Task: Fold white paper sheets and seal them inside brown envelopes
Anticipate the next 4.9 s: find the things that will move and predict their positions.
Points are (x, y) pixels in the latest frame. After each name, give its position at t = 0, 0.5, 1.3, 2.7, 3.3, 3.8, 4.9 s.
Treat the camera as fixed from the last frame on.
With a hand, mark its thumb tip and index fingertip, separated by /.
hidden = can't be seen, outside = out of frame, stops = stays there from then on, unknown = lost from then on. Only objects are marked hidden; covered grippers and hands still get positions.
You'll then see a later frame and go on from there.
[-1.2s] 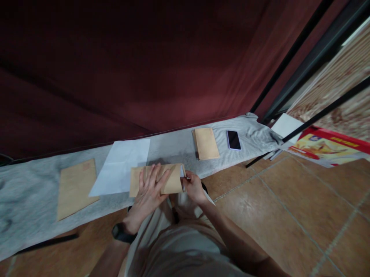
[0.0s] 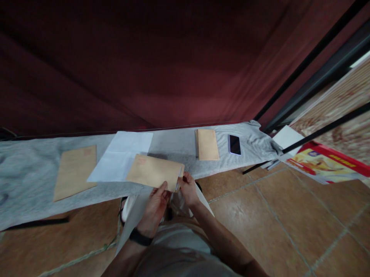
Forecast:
brown envelope: (155, 172) (161, 163) (167, 157) stops
left hand: (168, 183)/(165, 180) (167, 178)/(165, 173) (163, 167)/(158, 158) (175, 156)/(177, 148) (171, 178)/(173, 167) (167, 178)/(169, 169) (160, 180)/(169, 175)
right hand: (177, 179)/(178, 178) (185, 172)/(183, 172) (182, 167)/(179, 164) (180, 170)/(177, 165) (180, 171)/(178, 166) (178, 174)/(177, 166) (179, 174)/(175, 168)

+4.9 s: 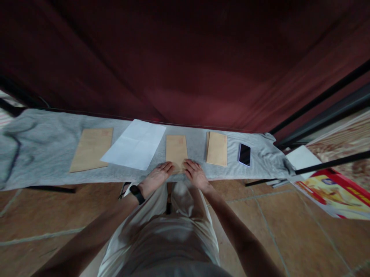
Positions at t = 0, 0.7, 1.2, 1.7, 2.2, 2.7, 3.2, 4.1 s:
left hand: (166, 174)/(175, 170) (182, 149)/(183, 141) (182, 162)/(185, 153) (181, 164)/(185, 156) (181, 175)/(183, 164) (171, 180)/(179, 170) (176, 180)/(179, 170) (175, 181)/(179, 171)
right hand: (185, 172)/(182, 165) (185, 171)/(181, 165) (185, 170)/(181, 163) (186, 169)/(182, 164) (186, 167)/(182, 165) (185, 157)/(181, 154) (178, 143)/(181, 137) (170, 163)/(166, 158)

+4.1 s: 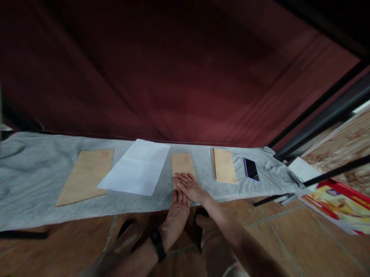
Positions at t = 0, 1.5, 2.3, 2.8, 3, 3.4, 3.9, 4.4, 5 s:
brown envelope: (184, 174) (185, 172) (185, 173) (186, 172) (185, 171) (186, 171) (185, 172) (184, 172) (187, 162)
left hand: (186, 205)/(189, 193) (186, 195)/(190, 191) (187, 196)/(188, 189) (185, 195)/(187, 189) (183, 191)/(186, 189) (179, 191)/(184, 187) (179, 189)/(174, 183) (177, 190)/(175, 185) (187, 176)/(184, 175)
right hand: (179, 183)/(174, 179) (199, 179)/(197, 183) (196, 199)/(193, 197) (195, 194)/(192, 193) (195, 189)/(193, 192) (186, 195)/(182, 187) (184, 198)/(187, 182) (190, 189)/(193, 177) (195, 179)/(193, 167)

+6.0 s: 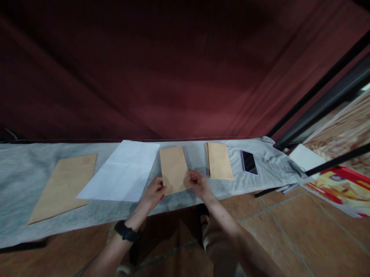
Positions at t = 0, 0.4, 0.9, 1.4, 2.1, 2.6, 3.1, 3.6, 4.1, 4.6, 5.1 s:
left hand: (168, 188)/(165, 184) (165, 189)/(164, 182) (166, 187)/(166, 179) (176, 195)/(179, 181) (185, 203)/(181, 183) (179, 196)/(179, 182) (178, 182)/(179, 170) (181, 159)/(182, 151) (185, 169)/(187, 161) (189, 183)/(190, 171) (191, 200)/(192, 185)

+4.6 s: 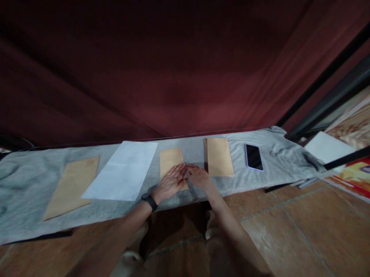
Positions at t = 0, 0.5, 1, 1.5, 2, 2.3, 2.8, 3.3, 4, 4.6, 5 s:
left hand: (186, 181)/(187, 169) (188, 199)/(189, 183) (184, 206)/(184, 186) (183, 208)/(182, 189) (187, 211)/(184, 188) (185, 210)/(184, 188) (179, 207)/(182, 191) (180, 206)/(183, 192) (184, 210)/(180, 189) (178, 210)/(177, 190) (177, 210)/(173, 190)
right hand: (190, 172)/(186, 169) (189, 171)/(186, 169) (187, 174)/(187, 174) (174, 182)/(172, 173) (174, 168)/(177, 158) (172, 162)/(177, 153) (162, 163)/(165, 154) (163, 161)/(168, 153) (170, 167)/(176, 157) (175, 182)/(176, 170) (180, 181)/(181, 169)

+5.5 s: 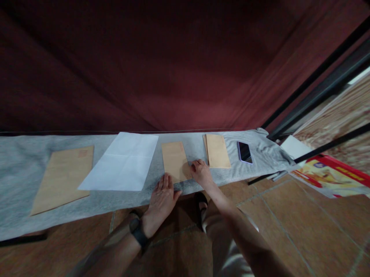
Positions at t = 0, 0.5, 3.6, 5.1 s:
brown envelope: (175, 162) (178, 157) (216, 152) (216, 152)
creased white paper sheet: (123, 162) (123, 162) (160, 164) (163, 163)
left hand: (176, 191)/(170, 178) (175, 177)/(173, 168) (139, 172)/(138, 162) (165, 166)/(162, 157)
right hand: (191, 168)/(190, 165) (187, 166)/(187, 165) (182, 170)/(181, 170) outside

